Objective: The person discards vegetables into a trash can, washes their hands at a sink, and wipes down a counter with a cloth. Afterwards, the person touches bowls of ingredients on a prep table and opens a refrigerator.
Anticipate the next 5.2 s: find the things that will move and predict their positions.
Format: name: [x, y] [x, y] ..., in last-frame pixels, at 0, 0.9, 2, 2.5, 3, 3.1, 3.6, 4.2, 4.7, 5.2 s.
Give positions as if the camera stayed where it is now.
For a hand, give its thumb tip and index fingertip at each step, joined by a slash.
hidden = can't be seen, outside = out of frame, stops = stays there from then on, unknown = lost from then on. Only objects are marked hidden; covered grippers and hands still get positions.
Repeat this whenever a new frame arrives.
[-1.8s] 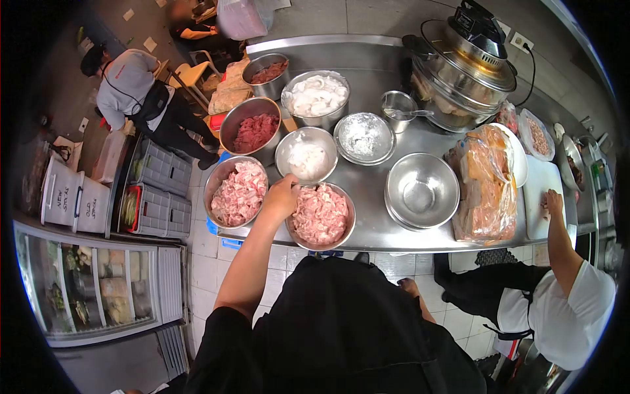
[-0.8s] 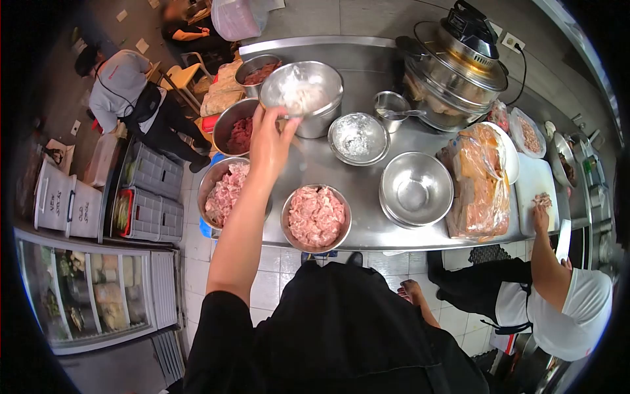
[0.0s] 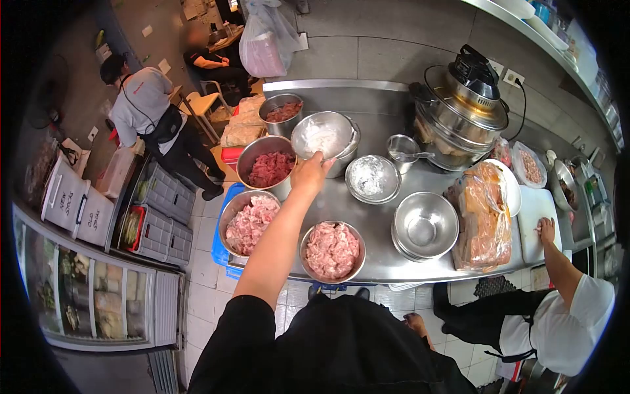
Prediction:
shallow steel bowl with white pieces: [322, 137] [321, 137] [314, 176] stops
steel pot of white pieces: [340, 156] [345, 159] [345, 188] stops
round steel bowl of pink meat: [332, 251] [332, 251] [334, 262] [319, 248] stops
left hand: [331, 159]/[319, 160] [330, 173]/[318, 145] [309, 254]/[302, 263] [290, 247]/[289, 259] [268, 298]/[269, 309] [280, 321]/[278, 328] [275, 314]/[276, 309] [273, 317]/[276, 311] [277, 307]/[275, 304] [323, 309]/[322, 314]
right hand: [403, 314]/[404, 313] [402, 316]/[399, 318] [402, 309]/[401, 311] [402, 311]/[400, 311] [401, 290]/[399, 293] [400, 288]/[399, 291] [396, 303]/[396, 305] [398, 328]/[397, 329] [401, 307]/[400, 308] [423, 303]/[421, 305]

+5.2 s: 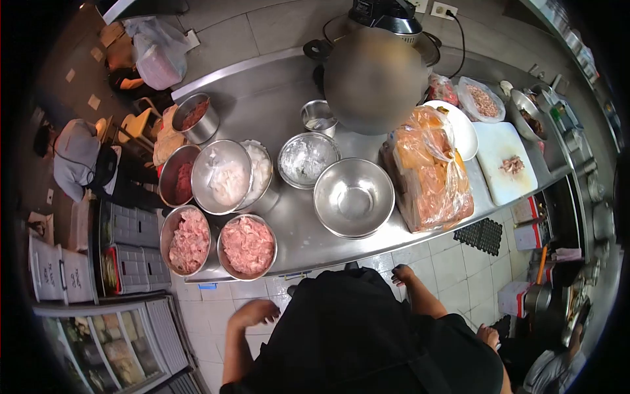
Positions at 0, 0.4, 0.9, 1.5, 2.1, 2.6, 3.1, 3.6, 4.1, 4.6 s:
small steel cup with spoon: [318, 117] [318, 117] [318, 117] [342, 128] [359, 136] [359, 136] [359, 136] hidden hidden hidden
left hand: [274, 306]/[277, 311] [306, 188]/[310, 178] [303, 179]/[309, 169] [328, 127]/[321, 119] [280, 125]/[281, 125] [234, 127]/[233, 116] [268, 342]/[277, 348] [299, 381]/[300, 379] outside outside
right hand: [391, 269]/[391, 271] [394, 261]/[393, 263] [388, 283]/[386, 285] [396, 296]/[394, 298] [393, 278]/[392, 278] [393, 279]/[392, 277] [374, 269]/[375, 269] [303, 292]/[305, 290] [237, 339]/[239, 337] [207, 363]/[209, 361]

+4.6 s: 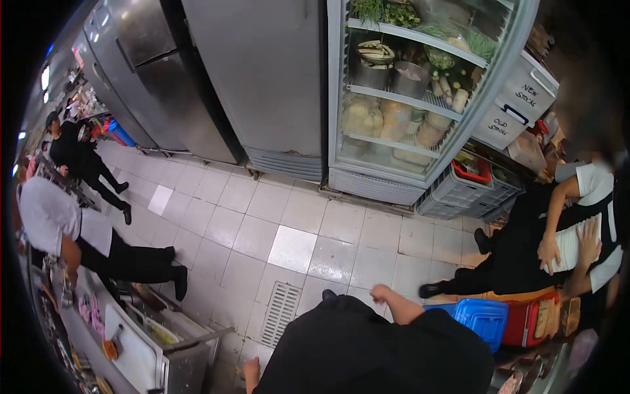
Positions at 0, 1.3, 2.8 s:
left hand: [259, 356]/[259, 362] [238, 228]/[238, 230] [330, 182]/[329, 185]
right hand: [371, 294]/[373, 297] [315, 272]/[312, 278] [395, 285]/[393, 288]

